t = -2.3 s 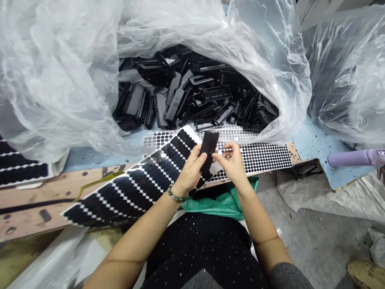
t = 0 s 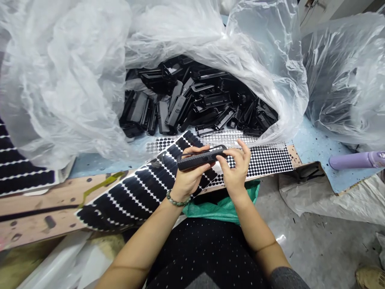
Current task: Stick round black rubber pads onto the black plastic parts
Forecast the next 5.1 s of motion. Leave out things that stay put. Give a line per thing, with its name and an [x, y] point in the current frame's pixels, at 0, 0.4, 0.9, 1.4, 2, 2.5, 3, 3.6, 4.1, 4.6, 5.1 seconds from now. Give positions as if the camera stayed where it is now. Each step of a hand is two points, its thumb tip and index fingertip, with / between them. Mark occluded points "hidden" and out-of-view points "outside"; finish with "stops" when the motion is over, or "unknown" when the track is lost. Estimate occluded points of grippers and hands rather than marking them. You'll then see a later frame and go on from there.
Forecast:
black plastic part: hidden hidden [223, 120] [208, 151] [210, 153] [202, 153] [206, 166] [207, 167] [208, 166] [214, 166] hidden
black plastic part: hidden hidden hidden [209, 129] [209, 129] [209, 129] [209, 129] [209, 129] [209, 129] [209, 129] [216, 122]
left hand: [209, 164]/[198, 152] [204, 168]/[201, 151] [228, 128]/[228, 124] [210, 149]/[210, 147] [211, 159]/[211, 152] [202, 154]/[202, 150] [205, 164]/[210, 158] [206, 168]/[210, 160] [209, 171]/[211, 161] [212, 166]/[215, 160] [213, 128]/[213, 130]
right hand: [218, 155]/[223, 149] [222, 153]/[223, 142] [231, 163]/[227, 163] [223, 158]/[225, 158] [214, 158]/[215, 161] [213, 160]/[211, 163] [219, 156]/[222, 160] [219, 158]/[222, 163] [219, 157]/[221, 162] [220, 159]/[220, 149] [227, 161]/[224, 162]

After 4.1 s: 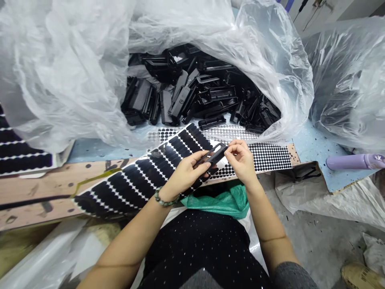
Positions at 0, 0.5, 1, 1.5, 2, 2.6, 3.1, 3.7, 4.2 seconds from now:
black plastic part: [212, 123] [212, 123] [220, 115] [212, 144] [211, 145] [205, 148] [208, 154] [213, 153] hidden
left hand: [212, 163]/[214, 154] [215, 158]/[218, 153] [217, 121]/[217, 123] [212, 144]/[210, 143] [210, 148]/[210, 145] [204, 145]/[205, 144] [209, 152]/[212, 149] [217, 159]/[215, 154] [213, 117]/[215, 111]
right hand: [223, 150]/[224, 155] [224, 152]/[224, 143] [228, 156]/[225, 156] [222, 147]/[223, 149] [214, 148]/[217, 149] [217, 147]/[220, 150] [220, 146]/[222, 150] [218, 147]/[221, 134] [232, 158]/[229, 155]

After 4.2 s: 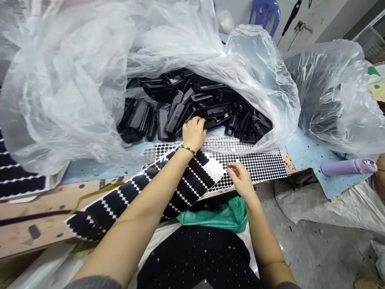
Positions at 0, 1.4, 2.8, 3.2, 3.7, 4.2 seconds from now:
black plastic part: [199, 123] [199, 159] [192, 167] [192, 168] [208, 185] hidden
left hand: [207, 131]/[208, 125] [200, 162]/[203, 154] [200, 173]/[191, 161] [202, 173]/[191, 162] [186, 149]/[186, 139] [191, 128]/[185, 126]
right hand: [226, 169]/[223, 166] [203, 163]/[207, 164] [211, 162]/[215, 168] [212, 164]/[218, 159] [220, 176]/[217, 165] [220, 161]/[217, 161]

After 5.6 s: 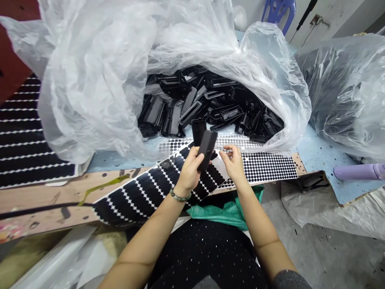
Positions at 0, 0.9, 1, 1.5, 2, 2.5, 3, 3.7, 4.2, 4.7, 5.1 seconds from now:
black plastic part: [206, 149] [227, 150] [219, 154] [215, 156] [216, 157] [216, 159] [222, 164] hidden hidden hidden hidden
black plastic part: [199, 133] [217, 142] [217, 142] [217, 142] [217, 142] [217, 142] [217, 142] [221, 148] [215, 156] [215, 159] [208, 155]
left hand: [205, 153]/[206, 152] [221, 160]/[219, 146] [221, 160]/[217, 145] [211, 157]/[209, 149] [210, 158]/[210, 149] [212, 161]/[209, 151] [222, 170]/[218, 159] [227, 143]/[220, 146] [214, 148]/[217, 145] [215, 159]/[215, 155] [205, 156]/[206, 153]
right hand: [216, 152]/[221, 149] [226, 155]/[229, 133] [226, 159]/[218, 140] [235, 153]/[236, 159] [235, 154]/[236, 160] [235, 154]/[236, 152] [227, 160]/[229, 148] [237, 168]/[233, 167] [232, 161]/[233, 163] [219, 161]/[219, 164] [214, 158]/[220, 154]

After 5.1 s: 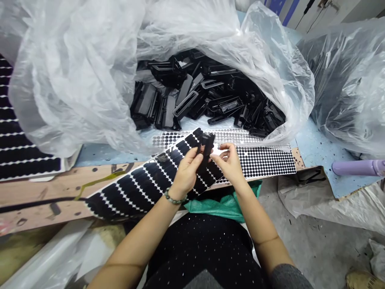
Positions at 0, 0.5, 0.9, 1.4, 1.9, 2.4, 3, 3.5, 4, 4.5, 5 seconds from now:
black plastic part: [206, 150] [202, 148] [207, 153] [210, 156] [209, 157] [210, 158] [213, 162] [225, 185] hidden hidden hidden
black plastic part: hidden hidden hidden hidden hidden hidden hidden hidden [188, 110] [207, 147] [209, 147]
left hand: [202, 151]/[204, 148] [202, 142]/[203, 141] [210, 151]/[213, 149] [217, 162]/[216, 154] [215, 165]/[217, 157] [217, 165]/[218, 157] [218, 166]/[218, 158] [208, 135]/[211, 128] [192, 122]/[186, 122] [209, 153]/[207, 149] [209, 155]/[208, 150]
right hand: [212, 153]/[219, 149] [214, 145]/[216, 149] [218, 144]/[221, 150] [222, 149]/[223, 151] [222, 151]/[224, 156] [222, 151]/[222, 154] [215, 157]/[218, 139] [231, 165]/[223, 162] [229, 153]/[227, 153] [220, 149]/[221, 151] [210, 151]/[214, 154]

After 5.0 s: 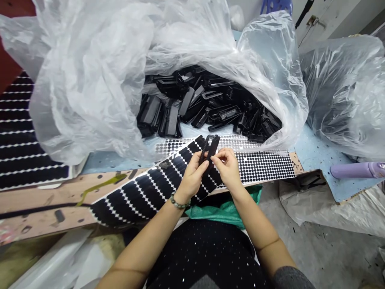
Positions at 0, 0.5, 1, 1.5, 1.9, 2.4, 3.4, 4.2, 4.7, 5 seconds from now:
black plastic part: [209, 153] [200, 144] [207, 160] [209, 160] [214, 163] [219, 207] stops
black plastic part: [172, 120] [172, 120] [172, 120] [172, 120] [172, 120] [174, 117] [204, 147] [206, 149] [193, 143] [199, 148]
left hand: [209, 160]/[208, 155] [201, 148]/[200, 145] [205, 161]/[207, 156] [208, 165]/[208, 160] [209, 167]/[214, 162] [180, 131]/[169, 115] [216, 157]/[207, 144] [212, 157]/[207, 143] [197, 146]/[194, 132] [201, 150]/[203, 139]
right hand: [210, 156]/[214, 159] [209, 153]/[208, 156] [216, 151]/[220, 156] [219, 152]/[222, 152] [220, 154]/[218, 145] [236, 162]/[233, 160] [217, 151]/[219, 153] [209, 157]/[209, 159] [209, 149]/[209, 149] [213, 147]/[217, 150]

